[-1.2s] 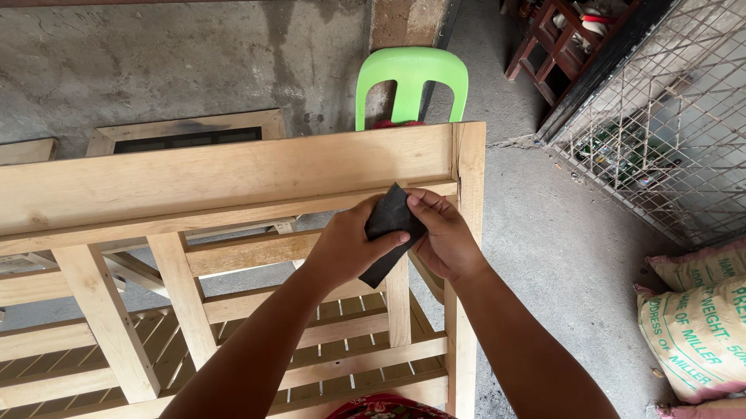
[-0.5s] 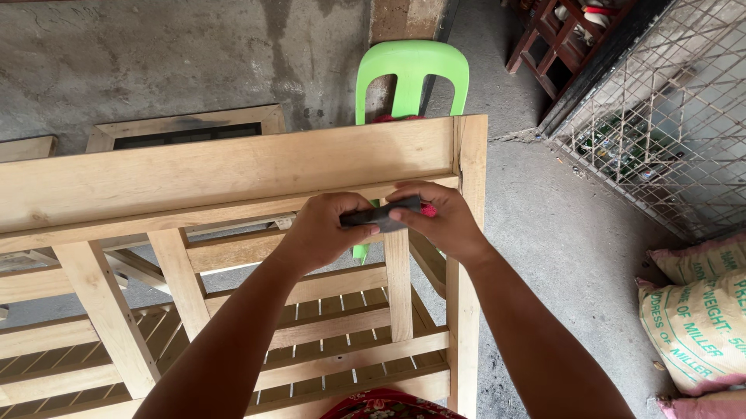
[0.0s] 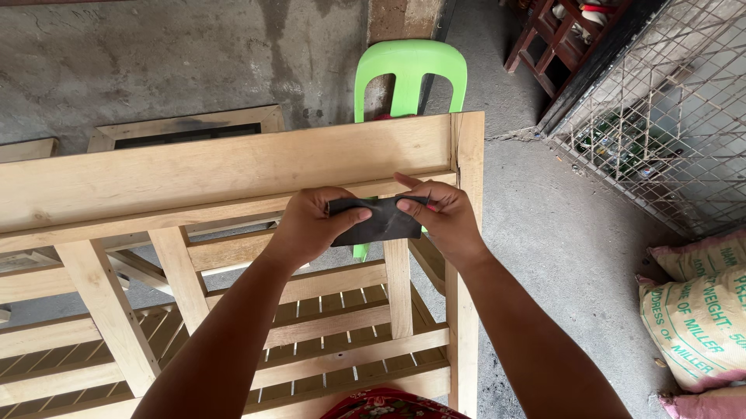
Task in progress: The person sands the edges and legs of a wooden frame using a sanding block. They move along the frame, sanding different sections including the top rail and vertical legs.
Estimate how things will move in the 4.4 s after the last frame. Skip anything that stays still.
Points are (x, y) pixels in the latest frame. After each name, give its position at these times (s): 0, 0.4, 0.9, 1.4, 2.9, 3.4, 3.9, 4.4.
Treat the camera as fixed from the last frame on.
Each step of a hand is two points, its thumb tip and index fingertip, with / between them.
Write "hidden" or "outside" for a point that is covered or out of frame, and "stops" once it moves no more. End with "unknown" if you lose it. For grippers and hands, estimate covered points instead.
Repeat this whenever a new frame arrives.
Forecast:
black sandpaper sheet: (378, 220) (373, 226) (384, 219) (356, 194) (325, 172) (396, 179) (364, 184) (329, 195)
left hand: (366, 217)/(365, 214) (363, 218)/(360, 218) (369, 213)/(364, 220) (351, 215)/(352, 185) (311, 183)/(326, 163) (424, 188)/(418, 185) (395, 190)/(394, 185) (362, 193)/(362, 194)
right hand: (402, 206)/(401, 204) (393, 221)/(390, 203) (397, 222)/(395, 212) (452, 175)/(469, 153) (455, 175)/(449, 173) (464, 168)/(461, 161) stops

